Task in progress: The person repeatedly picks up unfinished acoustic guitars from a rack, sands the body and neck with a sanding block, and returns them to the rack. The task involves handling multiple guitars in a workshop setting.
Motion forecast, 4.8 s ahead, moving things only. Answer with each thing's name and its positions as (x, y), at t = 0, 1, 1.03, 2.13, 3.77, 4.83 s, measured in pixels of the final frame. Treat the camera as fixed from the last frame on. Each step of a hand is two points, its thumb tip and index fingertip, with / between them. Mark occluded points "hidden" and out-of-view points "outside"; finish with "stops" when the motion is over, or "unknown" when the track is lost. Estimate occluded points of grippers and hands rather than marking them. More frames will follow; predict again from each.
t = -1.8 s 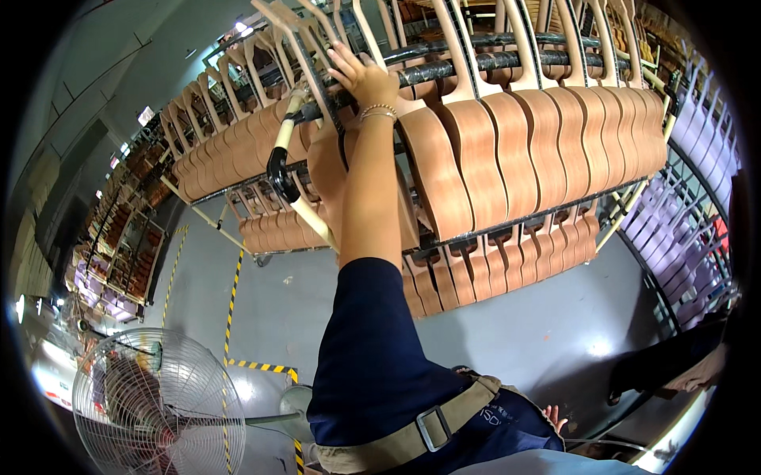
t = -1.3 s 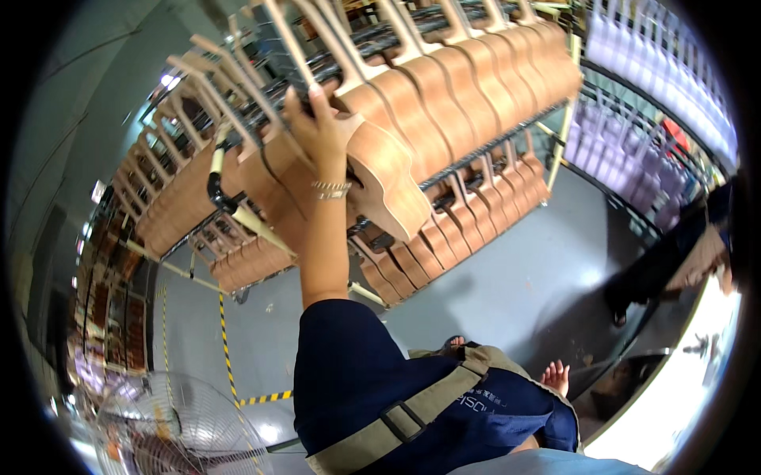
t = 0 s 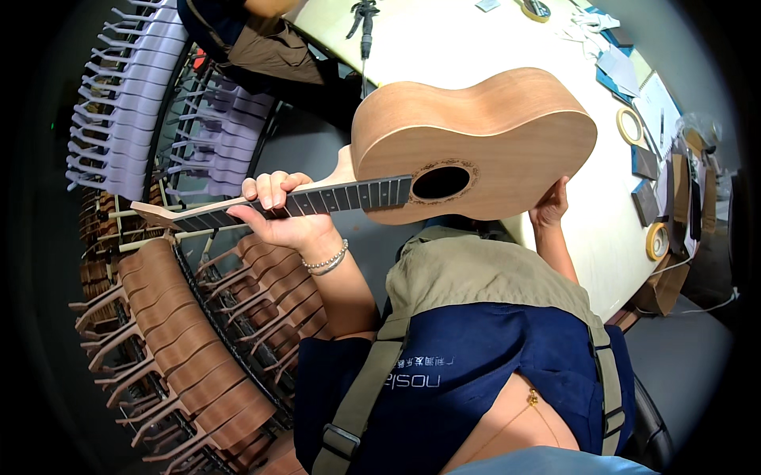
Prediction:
unfinished wooden ukulele: (446, 154) (425, 133) (424, 132) (458, 136) (438, 133) (501, 112)
left hand: (229, 213)/(253, 197) (263, 147)/(288, 140) (264, 145)/(288, 138) (319, 123)/(301, 90) (396, 84)/(374, 32) (557, 63)/(520, 5)
right hand: (564, 176)/(550, 156) (595, 169)/(553, 125) (594, 166)/(553, 124) (558, 182)/(560, 151) (656, 210)/(655, 215) (613, 170)/(615, 162)

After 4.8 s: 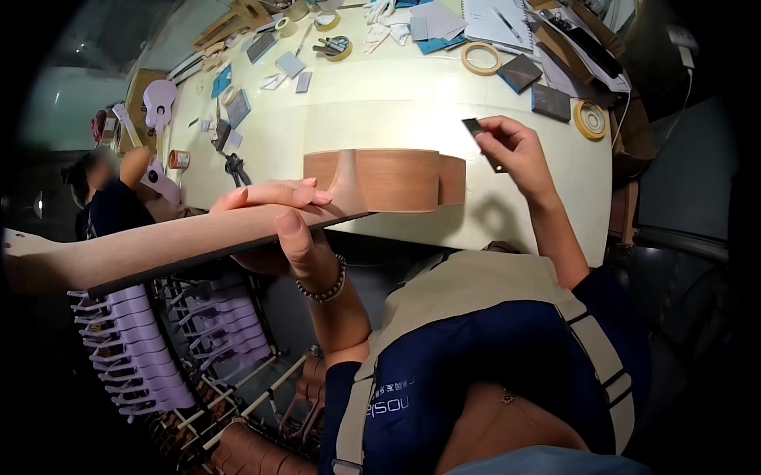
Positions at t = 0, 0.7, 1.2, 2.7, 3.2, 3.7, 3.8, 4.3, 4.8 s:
unfinished wooden ukulele: (363, 184) (348, 196) (350, 194) (350, 197) (359, 191) (359, 257) (349, 261) (353, 258) (366, 251)
thin metal scraper blade: (484, 145) (392, 162) (394, 160) (393, 161) (493, 123) (516, 149) stops
left hand: (285, 209)/(240, 182) (350, 224)/(271, 205) (349, 218)/(273, 202) (346, 215)/(274, 201) (324, 210)/(291, 197) (281, 302)/(283, 284) (280, 307)/(283, 290) (287, 305)/(295, 291) (327, 290)/(330, 275)
right hand: (480, 137)/(477, 127) (413, 173)/(416, 167) (415, 170)/(420, 164) (414, 170)/(418, 165) (495, 127)/(500, 122) (415, 263)/(387, 208) (418, 253)/(391, 202) (435, 242)/(409, 182) (428, 237)/(404, 191)

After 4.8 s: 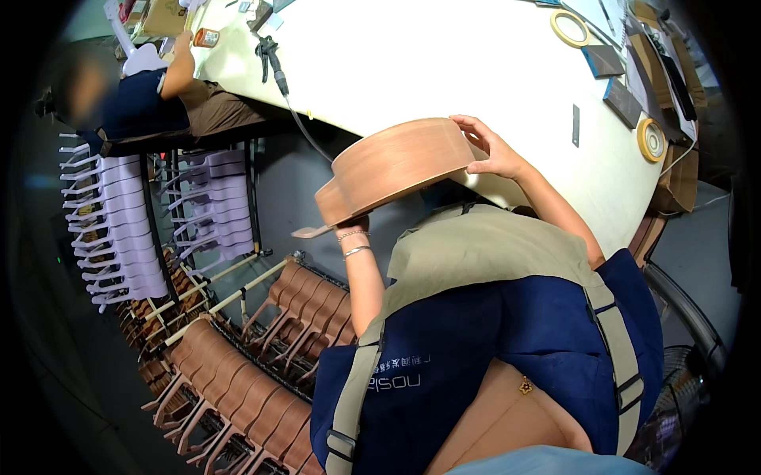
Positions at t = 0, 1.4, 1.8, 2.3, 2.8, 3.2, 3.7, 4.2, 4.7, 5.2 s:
unfinished wooden ukulele: (386, 170) (372, 194) (381, 182) (376, 153) (363, 148) (360, 142) (361, 143) (386, 175) (420, 155) (420, 162)
left hand: (331, 202)/(337, 187) (259, 218)/(258, 200) (269, 241)/(284, 162) (283, 192)/(277, 151) (264, 214)/(271, 196) (261, 208)/(271, 193) (252, 196)/(271, 170) (247, 228)/(258, 164) (337, 184)/(284, 145) (156, 264)/(140, 234)
right hand: (464, 175)/(450, 119) (468, 182)/(463, 102) (484, 163)/(459, 98) (490, 127)/(501, 85) (518, 123)/(472, 103) (532, 123)/(478, 96) (540, 110)/(501, 86) (524, 119)/(512, 117) (523, 121)/(506, 120) (522, 125)/(503, 123)

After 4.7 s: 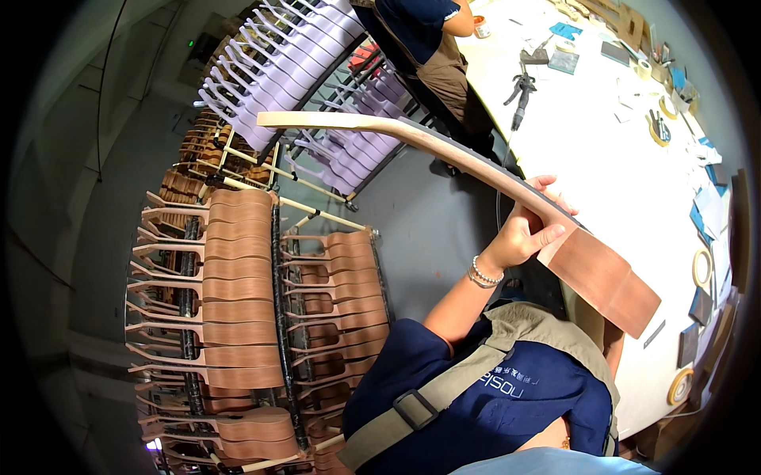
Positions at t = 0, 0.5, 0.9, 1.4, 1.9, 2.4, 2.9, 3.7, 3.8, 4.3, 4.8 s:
unfinished wooden ukulele: (577, 261) (588, 266) (587, 270) (587, 263) (591, 255) (574, 258) (563, 264) (606, 251) (619, 247) (687, 166) (649, 216)
small gray sanding block: hidden hidden hidden hidden hidden hidden hidden (703, 189) (703, 189) (700, 195) (710, 109)
left hand: (563, 230)/(553, 175) (436, 131)/(424, 97) (417, 129)/(429, 110) (442, 128)/(424, 102) (405, 131)/(410, 98) (393, 143)/(393, 115) (372, 156)/(389, 134) (484, 15)/(496, 12) (506, 3)/(520, 7) (606, 4)/(612, 14) (652, 138)/(632, 106)
right hand: (632, 303)/(622, 293) (630, 304)/(620, 293) (637, 315)/(627, 300) (644, 305)/(632, 285) (649, 294)/(635, 273) (632, 285)/(614, 271) (621, 282)/(600, 272) (626, 285)/(623, 289) (649, 268)/(646, 273) (690, 192)/(697, 203) (699, 139)/(699, 98)

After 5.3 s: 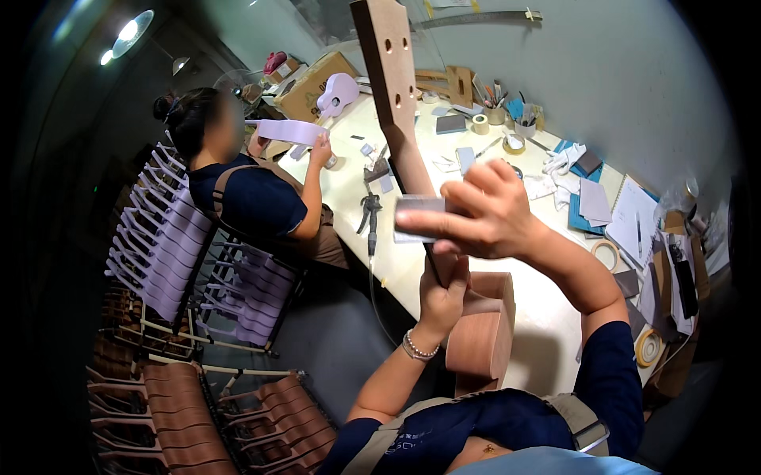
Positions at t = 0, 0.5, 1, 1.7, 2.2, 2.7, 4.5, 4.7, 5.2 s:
unfinished wooden ukulele: (473, 315) (481, 312) (488, 320) (483, 320) (472, 324) (471, 325) (315, 469) outside outside
small gray sanding block: (420, 218) (415, 176) (435, 179) (420, 190) (400, 233) (401, 267) (575, 255) stops
left hand: (465, 261)/(461, 255) (473, 260)/(461, 247) (482, 265)/(473, 255) (475, 280)/(466, 266) (462, 283)/(454, 267) (463, 278)/(445, 256) (282, 433)/(275, 431) outside unknown
right hand: (433, 228)/(401, 206) (424, 213)/(397, 178) (444, 227)/(421, 182) (443, 243)/(404, 195) (430, 260)/(387, 233) (417, 271)/(386, 244) (471, 288)/(470, 272) (453, 303)/(453, 289) (415, 335)/(412, 327)

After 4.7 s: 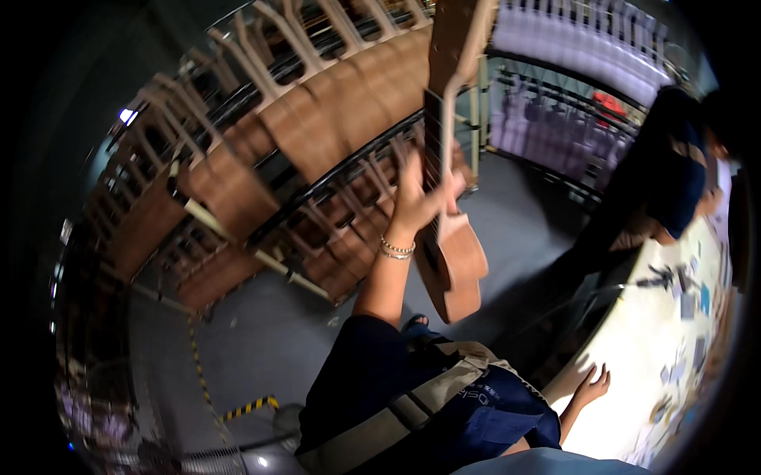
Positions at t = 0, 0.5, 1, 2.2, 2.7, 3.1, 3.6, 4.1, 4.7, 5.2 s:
unfinished wooden ukulele: (449, 252) (286, 194) (247, 151) (252, 142) hidden hidden hidden hidden hidden hidden
unfinished wooden ukulele: (295, 142) (295, 142) (295, 142) (306, 99) (589, 274) (575, 328) (603, 327) (593, 335) (572, 345) (583, 355)
left hand: (454, 175)/(445, 160) (203, 109)/(197, 112) (209, 87)/(198, 88) (302, 103)/(269, 94) (497, 196)/(501, 189) (582, 221)/(593, 224) (587, 206)/(597, 216) (608, 223)/(616, 240) (629, 251)/(633, 246) (634, 290)/(643, 253)
right hand: (596, 367)/(605, 364) (570, 330)/(577, 326) (544, 282)/(550, 276) (526, 330)/(531, 325) (564, 363)/(566, 354) (575, 406)/(572, 396) (593, 430)/(600, 403) (597, 429)/(589, 417) (579, 436)/(573, 421) (555, 423)/(570, 432)

